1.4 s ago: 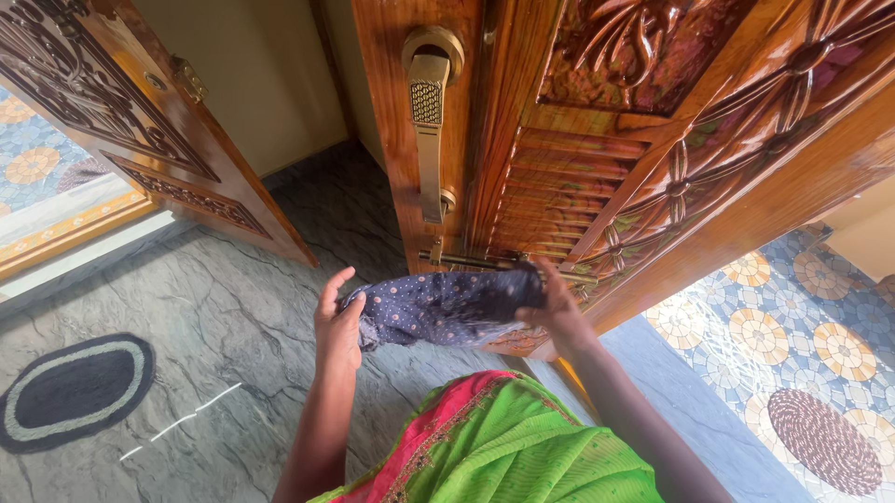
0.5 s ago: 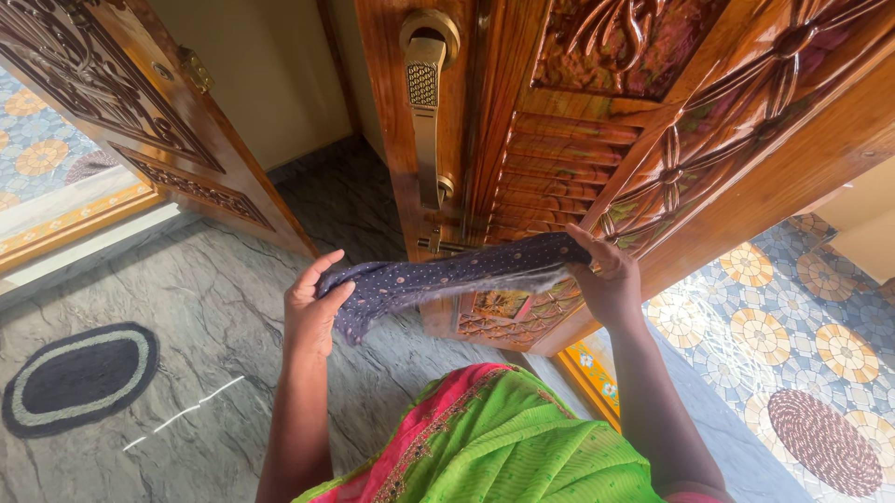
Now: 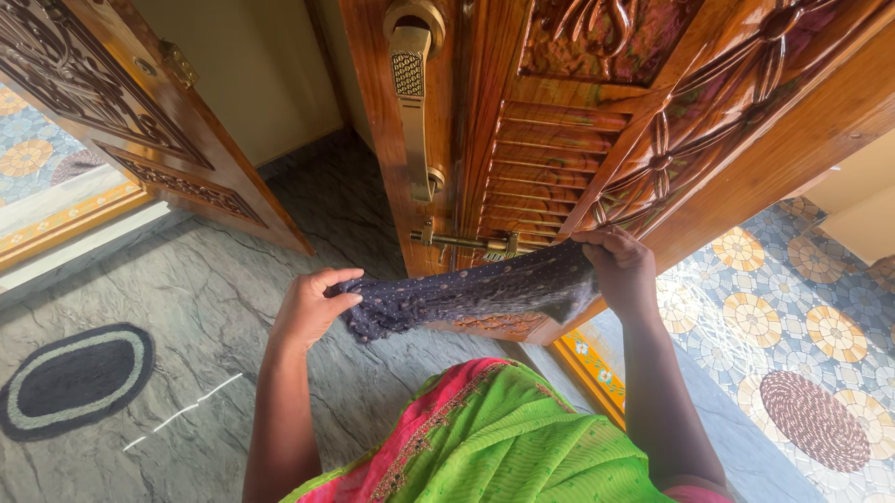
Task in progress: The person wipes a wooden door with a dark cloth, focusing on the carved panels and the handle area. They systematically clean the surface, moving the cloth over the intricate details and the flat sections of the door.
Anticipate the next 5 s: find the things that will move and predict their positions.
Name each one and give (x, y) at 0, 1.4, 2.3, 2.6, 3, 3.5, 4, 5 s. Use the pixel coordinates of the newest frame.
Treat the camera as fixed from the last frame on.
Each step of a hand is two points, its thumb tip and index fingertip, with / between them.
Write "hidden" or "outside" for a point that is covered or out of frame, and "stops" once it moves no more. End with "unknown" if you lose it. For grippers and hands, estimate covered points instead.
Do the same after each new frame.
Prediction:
dark blue dotted cloth: (466, 295) (502, 304) (567, 93) (592, 19) (536, 155) (517, 219) (556, 70) (500, 229)
left hand: (359, 300)/(360, 275) (472, 288)/(486, 242) (503, 45)/(512, 14) (582, 51)/outside (538, 196)/(517, 155) (521, 252)/(497, 218) (559, 121)/(531, 64) (510, 257)/(490, 222)
right hand: (582, 246)/(576, 232) (510, 296)/(505, 285) (640, 90)/(634, 56) (591, 50)/outside (529, 194)/(540, 153) (511, 254)/(517, 227) (559, 116)/(591, 54) (507, 255)/(511, 231)

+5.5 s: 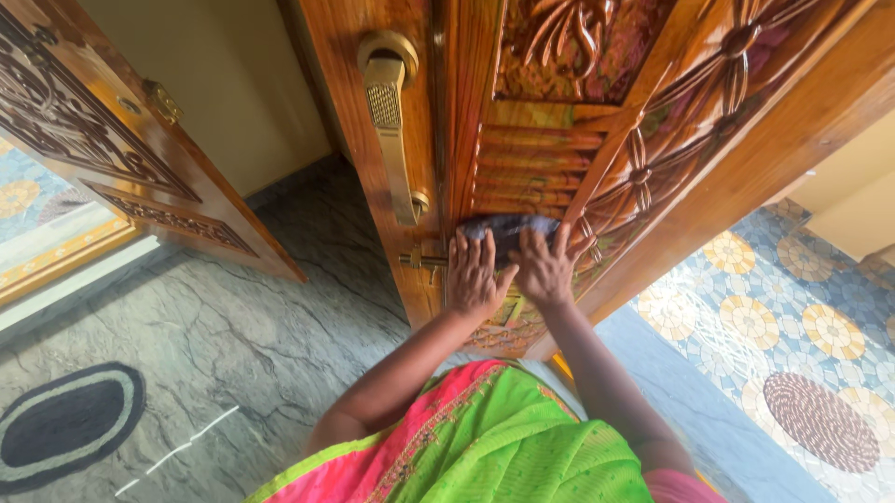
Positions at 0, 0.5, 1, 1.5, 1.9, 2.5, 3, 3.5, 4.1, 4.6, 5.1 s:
dark blue dotted cloth: (508, 233) (598, 75) (571, 197) (547, 246) (561, 224) (687, 132) (620, 252) (640, 248) (819, 114) (692, 239) (668, 259)
left hand: (515, 266)/(485, 228) (576, 91)/(546, 31) (551, 232)/(544, 197) (534, 277)/(530, 251) (545, 261)/(544, 232) (649, 187)/(645, 148) (596, 279)/(611, 250) (620, 279)/(621, 253) (739, 166)/(770, 125) (651, 260)/(674, 236) (643, 284)/(652, 254)
right hand: (513, 255)/(527, 230) (607, 71)/(661, 18) (568, 220)/(608, 179) (539, 266)/(554, 241) (555, 239)/(578, 212) (678, 155)/(728, 93) (609, 260)/(625, 238) (623, 254)/(643, 235) (780, 148)/(860, 90) (679, 250)/(713, 223) (645, 266)/(671, 243)

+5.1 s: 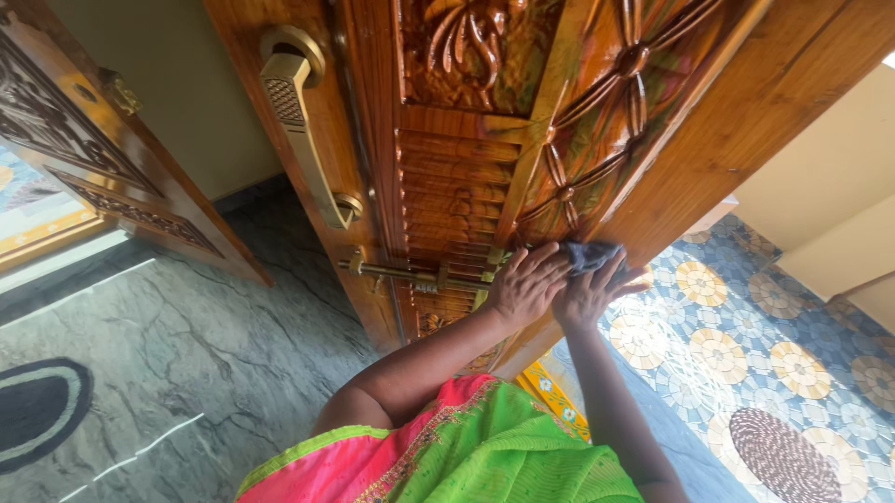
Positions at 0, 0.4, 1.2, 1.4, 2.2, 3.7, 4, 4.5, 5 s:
dark blue dotted cloth: (587, 258) (546, 78) (475, 237) (471, 258) (401, 291) (363, 227) (384, 273) (338, 163) (360, 160)
left hand: (562, 283)/(570, 252) (498, 139)/(500, 87) (451, 256)/(450, 233) (446, 283)/(446, 258) (363, 292)/(403, 294) (426, 231)/(389, 188) (431, 279)/(417, 250) (415, 148)/(381, 102) (440, 167)/(410, 101)
right hand: (567, 265)/(590, 242) (513, 134)/(569, 73) (465, 255)/(477, 229) (457, 278)/(476, 253) (384, 326)/(366, 307) (447, 212)/(487, 172) (446, 214)/(483, 169) (462, 210)/(485, 171) (476, 214)/(487, 180)

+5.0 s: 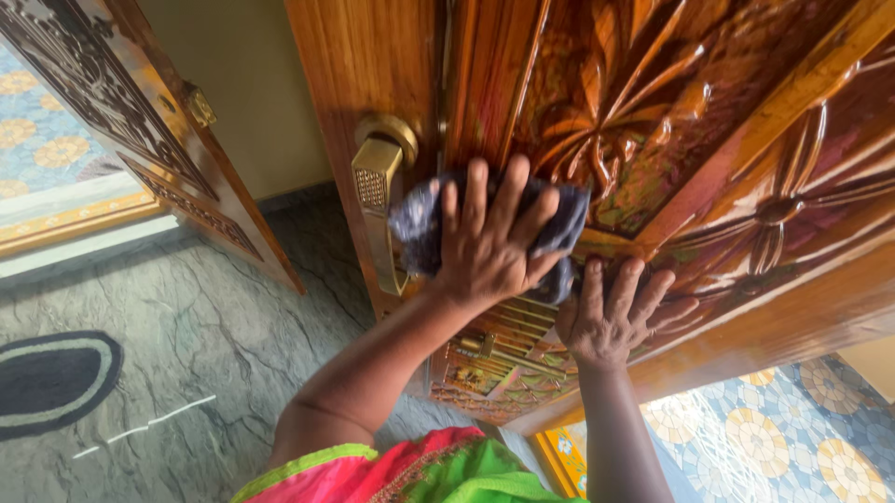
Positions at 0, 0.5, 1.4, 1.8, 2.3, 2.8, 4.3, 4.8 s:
dark blue dotted cloth: (487, 231) (476, 300) (524, 176) (506, 257) (482, 308) (472, 296) (469, 324) (476, 338)
left hand: (566, 249)/(555, 186) (530, 321)/(533, 285) (636, 187)/(641, 112) (569, 275)/(572, 224) (530, 332)/(542, 301) (516, 302)/(522, 269) (502, 345)/(507, 317) (494, 339)/(502, 331)
right hand: (573, 287)/(596, 258) (574, 279)/(596, 252) (577, 276)/(601, 250) (573, 284)/(599, 257) (577, 282)/(602, 255) (579, 284)/(602, 256) (586, 281)/(608, 258) (534, 375)/(537, 343)

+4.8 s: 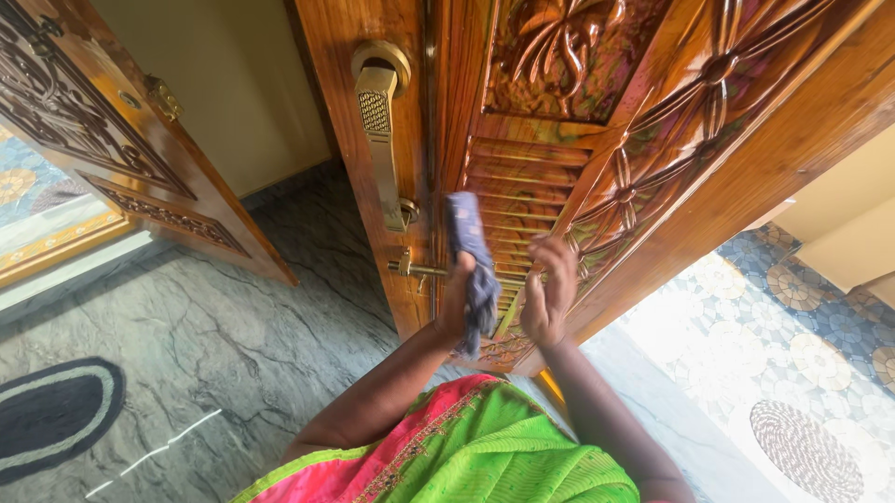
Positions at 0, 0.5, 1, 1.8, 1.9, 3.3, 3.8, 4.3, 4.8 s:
dark blue dotted cloth: (473, 268) (560, 279) (568, 138) (544, 159) (528, 198) (587, 219) (562, 260) (581, 265) (536, 259)
left hand: (489, 264)/(496, 260) (573, 325)/(594, 228) (455, 199)/(440, 138) (431, 235)/(413, 163) (429, 225)/(418, 161) (475, 205)/(472, 171) (522, 250)/(521, 242) (571, 255)/(578, 246) (532, 233)/(544, 219)
right hand: (532, 278)/(530, 250) (570, 292)/(548, 233) (489, 139)/(540, 78) (459, 168)/(490, 122) (458, 204)/(476, 171) (542, 192)/(600, 159) (533, 240)/(568, 216) (555, 307)/(564, 293) (660, 289)/(659, 279)

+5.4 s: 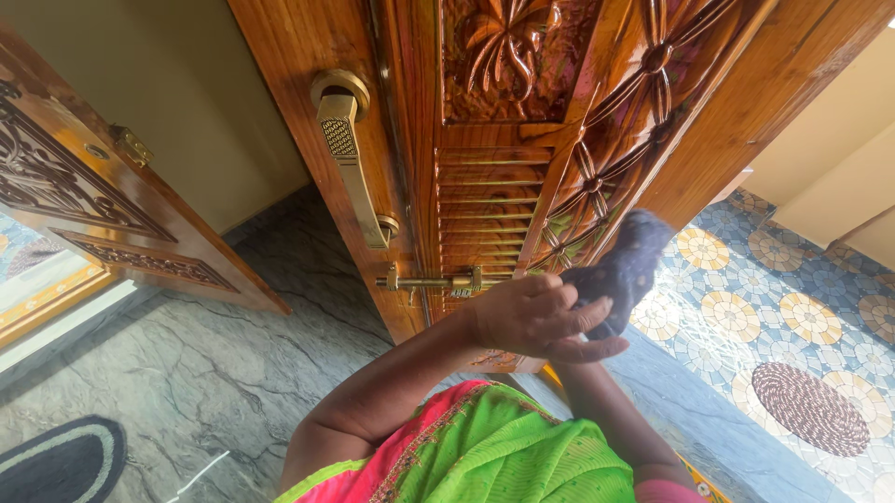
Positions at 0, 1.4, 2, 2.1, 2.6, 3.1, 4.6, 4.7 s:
dark blue dotted cloth: (618, 277) (609, 200) (653, 165) (632, 205) (606, 270) (806, 72) (596, 125) (572, 166)
left hand: (591, 328)/(629, 344) (480, 190)/(466, 152) (486, 223)/(473, 194) (490, 221)/(477, 192) (500, 220)/(489, 191) (502, 223)/(490, 194) (493, 231)/(469, 204) (486, 234)/(461, 208)
right hand: (570, 292)/(567, 295) (552, 193)/(594, 161) (586, 173)/(636, 123) (575, 214)/(605, 176) (572, 279)/(585, 249) (782, 70)/outside (527, 134)/(546, 54) (509, 183)/(522, 127)

